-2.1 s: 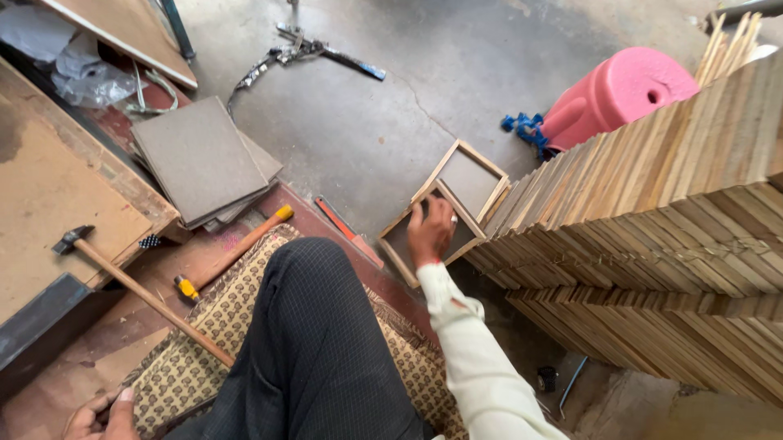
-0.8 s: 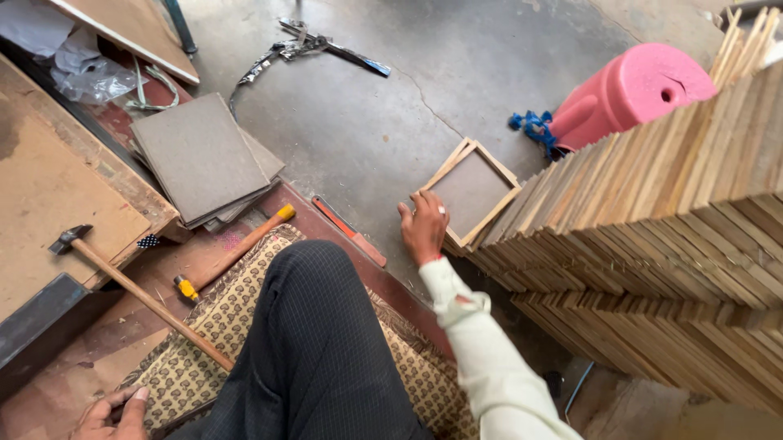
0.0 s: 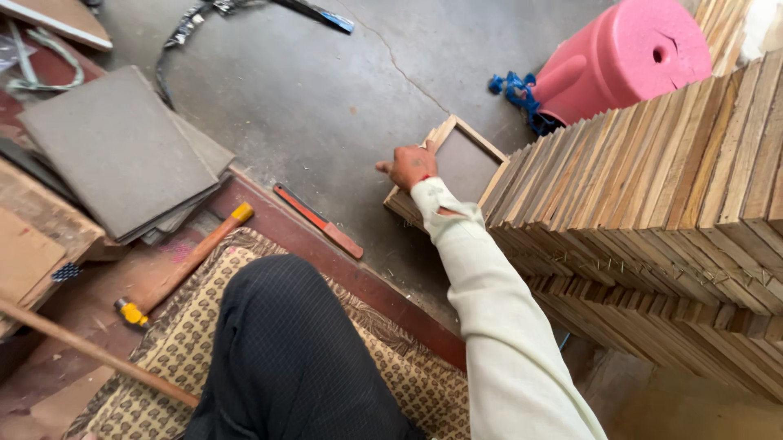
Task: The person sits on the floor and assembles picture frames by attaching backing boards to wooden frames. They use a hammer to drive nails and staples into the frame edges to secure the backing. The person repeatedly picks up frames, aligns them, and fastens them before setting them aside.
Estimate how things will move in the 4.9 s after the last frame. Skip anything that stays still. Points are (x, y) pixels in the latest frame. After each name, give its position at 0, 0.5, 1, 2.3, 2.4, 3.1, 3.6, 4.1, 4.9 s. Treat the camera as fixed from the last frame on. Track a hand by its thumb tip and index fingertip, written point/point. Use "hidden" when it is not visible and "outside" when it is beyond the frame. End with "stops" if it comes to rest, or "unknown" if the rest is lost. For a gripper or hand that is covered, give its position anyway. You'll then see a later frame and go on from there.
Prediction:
open wooden frame: hidden hidden hidden outside outside outside outside (28, 353) (16, 386)
right hand: (374, 165)/(397, 162) outside unknown

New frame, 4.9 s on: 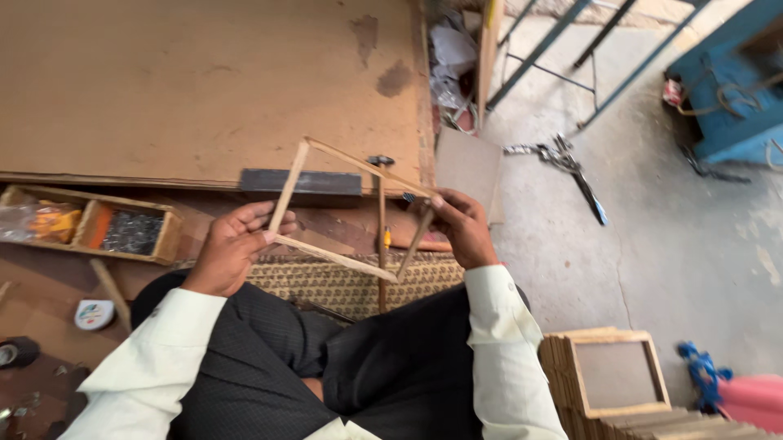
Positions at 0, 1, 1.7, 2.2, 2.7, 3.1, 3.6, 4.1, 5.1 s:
open wooden frame: (352, 209) (288, 147) (287, 145) (289, 145) (290, 144) (288, 145) (300, 147) (311, 156) (321, 178)
wood-grain backing board: (467, 171) (467, 171) (467, 171) (467, 171) (467, 171) (467, 171) (467, 171) (465, 174) (312, 133)
long wooden-handled hammer: (382, 226) (396, 223) (371, 224) (377, 203) (367, 208) (379, 218) (381, 267) stops
left hand: (273, 233)/(279, 206) (282, 173)/(284, 184) (331, 181)/(340, 179) (329, 183)/(341, 181) (331, 182)/(340, 180) (328, 183)/(341, 178) (337, 195)/(357, 190) (352, 197)/(362, 196) (263, 156)/(271, 144)
right hand: (437, 200)/(427, 197) (396, 257)/(415, 234) (392, 266)/(399, 253) (396, 257)/(403, 239) (394, 258)/(402, 243) (398, 256)/(393, 251) (504, 186)/(515, 185) (487, 221)/(498, 226) (387, 177)/(386, 172)

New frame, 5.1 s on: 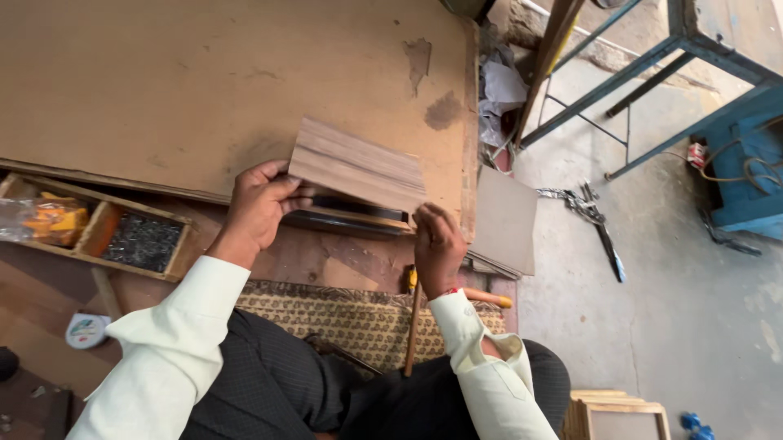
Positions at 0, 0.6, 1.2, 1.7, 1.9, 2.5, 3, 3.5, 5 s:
wood-grain backing board: (358, 165) (355, 177) (353, 176) (339, 171) (334, 170) (341, 174) (346, 155) (336, 234) (335, 171)
left hand: (295, 175)/(304, 162) (300, 214)/(299, 192) (295, 209)/(292, 194) (279, 206)/(275, 188) (272, 204)/(268, 187) (276, 200)/(269, 168) (295, 177)/(280, 158) (320, 181)/(311, 158) (273, 201)/(277, 191)
right hand: (423, 216)/(423, 211) (404, 230)/(408, 217) (402, 228)/(404, 221) (389, 223)/(391, 215) (381, 223)/(383, 217) (392, 224)/(392, 217) (392, 220)/(397, 215) (409, 213)/(412, 191) (388, 224)/(390, 213)

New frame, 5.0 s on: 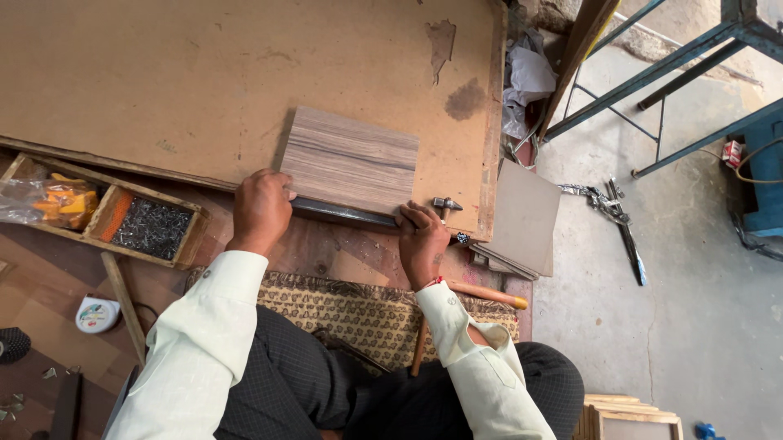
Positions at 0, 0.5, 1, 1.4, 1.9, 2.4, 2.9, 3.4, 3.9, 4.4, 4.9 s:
long wooden-handled hammer: (423, 330) (423, 330) (423, 330) (423, 330) (423, 330) (423, 330) (433, 263) (412, 258) (423, 253) (430, 249) (427, 246)
left hand: (285, 189)/(289, 179) (294, 184)/(294, 173) (176, 230)/(171, 220) (182, 229)/(189, 224) (241, 199)/(246, 187) (384, 197)/(386, 193) (388, 201)/(388, 199) (386, 201)/(390, 200) (381, 199)/(382, 197) (378, 194)/(382, 194) (380, 192)/(381, 193)
right hand: (401, 216)/(404, 205) (406, 211)/(408, 205) (407, 213)/(406, 205) (412, 208)/(410, 201) (406, 207)/(407, 203) (408, 215)/(405, 205) (428, 295)/(415, 298) (418, 312)/(426, 296) (423, 313)/(431, 298) (429, 306)/(439, 287) (430, 307)/(438, 293)

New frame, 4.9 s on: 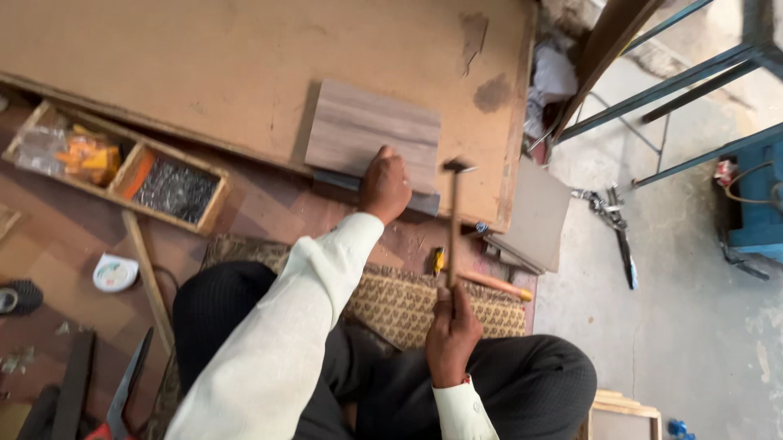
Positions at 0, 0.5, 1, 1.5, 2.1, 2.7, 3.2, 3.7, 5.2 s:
wood-grain backing board: (373, 133) (376, 135) (389, 144) (396, 145) (395, 145) (395, 145) (395, 145) (395, 145) (401, 143)
long wooden-handled hammer: (454, 230) (427, 235) (406, 231) (400, 229) (397, 231) (399, 228) (402, 229) (405, 231) (389, 225)
left hand: (398, 176)/(399, 178) (323, 165)/(325, 147) (329, 171)/(326, 155) (333, 169)/(331, 156) (181, 196)/(191, 182) (187, 179)/(184, 177) (178, 172)/(181, 170) (328, 154)/(331, 153) (355, 172)/(356, 165)
right hand: (441, 293)/(448, 280) (425, 282)/(431, 274) (407, 277)/(413, 268) (402, 275)/(405, 265) (396, 273)/(401, 262) (399, 273)/(401, 264) (403, 273)/(410, 261) (405, 274)/(411, 263) (401, 273)/(407, 257)

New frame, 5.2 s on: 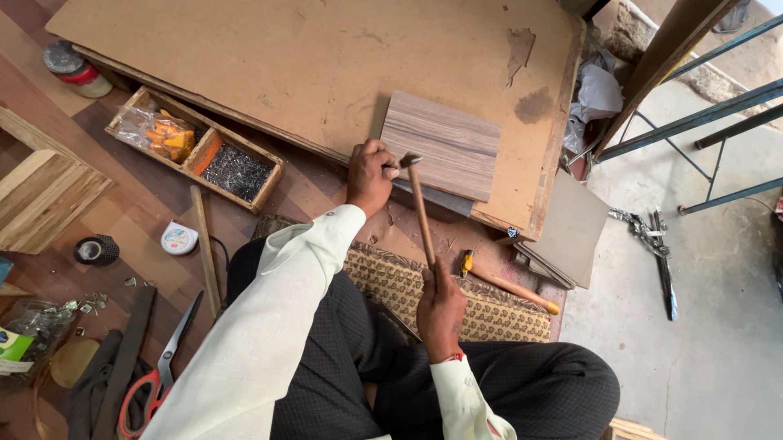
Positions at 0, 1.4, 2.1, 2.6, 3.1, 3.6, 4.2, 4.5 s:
wood-grain backing board: (440, 145) (441, 146) (443, 147) (436, 147) (397, 146) (436, 165) (435, 157) (424, 147)
long wooden-handled hammer: (422, 218) (449, 206) (427, 220) (509, 225) stops
left hand: (393, 171)/(395, 165) (386, 166)/(387, 156) (380, 163)/(386, 156) (377, 159)/(371, 142) (361, 145)/(344, 137) (388, 172)/(395, 160) (391, 186)/(386, 173) (367, 166)/(368, 163)
right hand: (429, 270)/(435, 255) (446, 260)/(452, 246) (446, 266)/(451, 255) (492, 248)/(506, 242) (438, 207)/(438, 191) (494, 212)/(473, 218) (420, 197)/(411, 200) (486, 192)/(497, 187)

